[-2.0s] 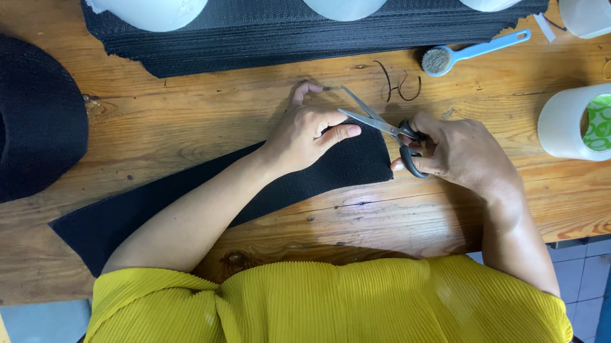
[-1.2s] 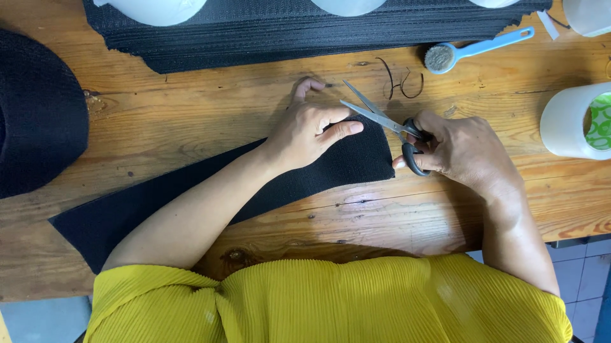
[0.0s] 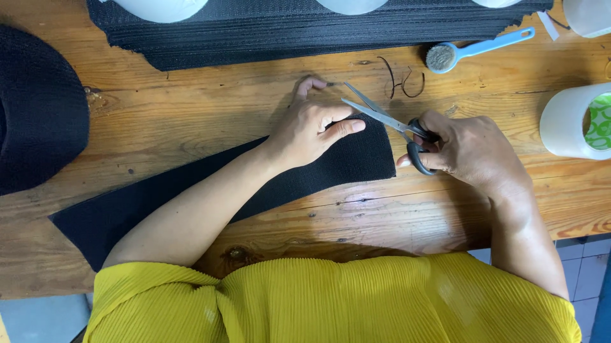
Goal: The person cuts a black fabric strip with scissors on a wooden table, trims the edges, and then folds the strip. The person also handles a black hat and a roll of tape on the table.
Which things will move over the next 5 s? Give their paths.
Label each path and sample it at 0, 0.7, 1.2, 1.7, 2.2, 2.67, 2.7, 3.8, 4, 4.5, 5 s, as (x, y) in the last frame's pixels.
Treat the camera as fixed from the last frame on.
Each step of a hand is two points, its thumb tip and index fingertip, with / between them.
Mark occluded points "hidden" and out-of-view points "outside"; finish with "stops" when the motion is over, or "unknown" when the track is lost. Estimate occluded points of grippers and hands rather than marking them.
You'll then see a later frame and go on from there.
black-handled scissors: (401, 126) (410, 125) (410, 124) (406, 121) (417, 127) (484, 66) (481, 66) (436, 143) (425, 125) (400, 96) (390, 87)
black fabric strip with logo: (235, 187) (234, 186) (232, 186) (232, 187) (232, 187) (235, 185) (234, 186) (240, 189) (243, 188) (257, 206) (246, 213)
left hand: (363, 127)/(348, 133) (364, 128)/(346, 134) (365, 127)/(344, 134) (366, 125)/(343, 132) (365, 126)/(353, 129) (360, 128)/(350, 126) (360, 127)/(348, 128) (356, 121)/(339, 121) (360, 110)/(337, 115) (332, 90)/(315, 111) (321, 113)/(318, 111)
right hand: (410, 157)/(425, 139) (433, 151)/(457, 145) (436, 151)/(460, 143) (425, 151)/(444, 139) (432, 151)/(454, 142) (452, 114)/(456, 97) (447, 114)/(451, 98) (382, 159)/(405, 149) (381, 147)/(406, 134) (380, 120)/(400, 105) (366, 116)/(381, 99)

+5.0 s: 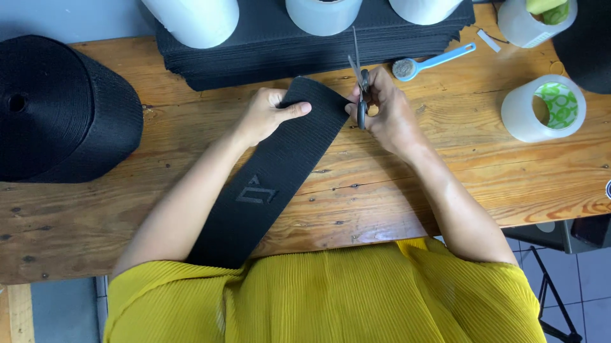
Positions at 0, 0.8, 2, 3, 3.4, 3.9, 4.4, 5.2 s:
black-handled scissors: (362, 84) (387, 72) (331, 106) stops
black fabric strip with logo: (256, 191) (252, 190) (246, 185) stops
left hand: (312, 107)/(311, 108) (301, 107)/(301, 103) (286, 98)/(287, 89) stops
right hand: (348, 109)/(357, 92) (341, 103)/(358, 87) (322, 137)/(331, 127) (322, 136)/(328, 128) (320, 135)/(327, 129) (318, 135)/(327, 132) (318, 137)/(330, 133) (322, 135)/(337, 133)

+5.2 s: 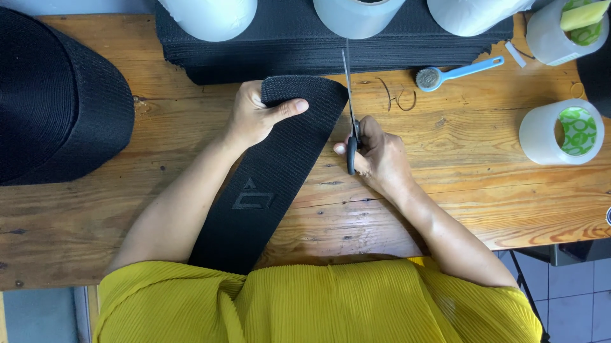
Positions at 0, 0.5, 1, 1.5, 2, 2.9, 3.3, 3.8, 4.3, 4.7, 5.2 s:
black-handled scissors: (352, 114) (356, 116) (362, 117) (368, 123) (365, 121) (360, 118) (362, 119) (411, 91) (417, 87) (406, 117) (408, 129)
left hand: (304, 104)/(306, 93) (303, 102)/(305, 94) (304, 103)/(305, 95) (308, 106)/(311, 99) (307, 108)/(310, 100) (305, 109)/(307, 100) (305, 109)/(307, 101) (308, 110)/(311, 102) (309, 115)/(313, 104) (313, 114)/(310, 113) (319, 116)/(322, 110)
right hand: (337, 146)/(352, 143) (346, 147)/(365, 145) (354, 148)/(374, 150) (365, 155)/(386, 156) (363, 155)/(380, 155) (354, 149)/(372, 148) (356, 150)/(375, 152) (384, 127)/(386, 131) (382, 117)/(390, 108) (422, 135)/(424, 119) (440, 120)/(443, 122)

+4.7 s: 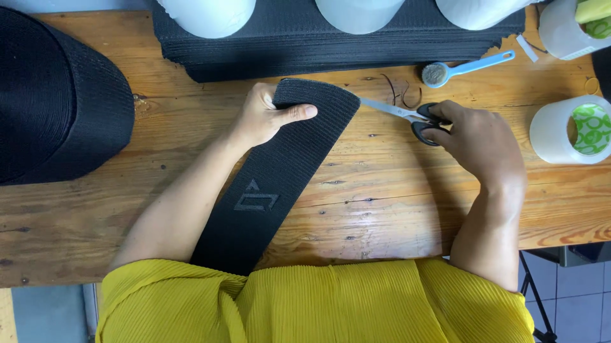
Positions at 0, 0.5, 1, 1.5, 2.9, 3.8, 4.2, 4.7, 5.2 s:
black-handled scissors: (411, 115) (413, 127) (427, 125) stops
black fabric strip with logo: (256, 198) (255, 199) (262, 210) (277, 211) hidden (152, 128) (152, 127) (153, 129) (162, 125)
left hand: (314, 113)/(311, 111) (321, 115)/(323, 108) (345, 133)/(335, 136) (377, 141)/(353, 143) unknown
right hand: (427, 134)/(429, 117) (447, 118)/(450, 120) (376, 123)/(378, 94) (374, 120)/(378, 124) (437, 152)/(379, 115) (362, 146)/(362, 156) (363, 140)/(372, 154) (365, 142)/(372, 154) (371, 135)/(382, 148)

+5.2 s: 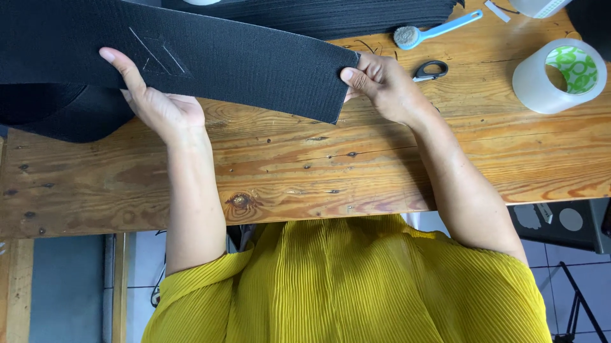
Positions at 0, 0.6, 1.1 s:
black fabric strip with logo: (162, 52) (169, 53) (182, 103)
left hand: (110, 59)/(118, 73) (116, 61)/(125, 66) (147, 112)/(163, 101)
right hand: (343, 73)/(357, 89) (348, 74)/(359, 89) (341, 88)/(344, 101)

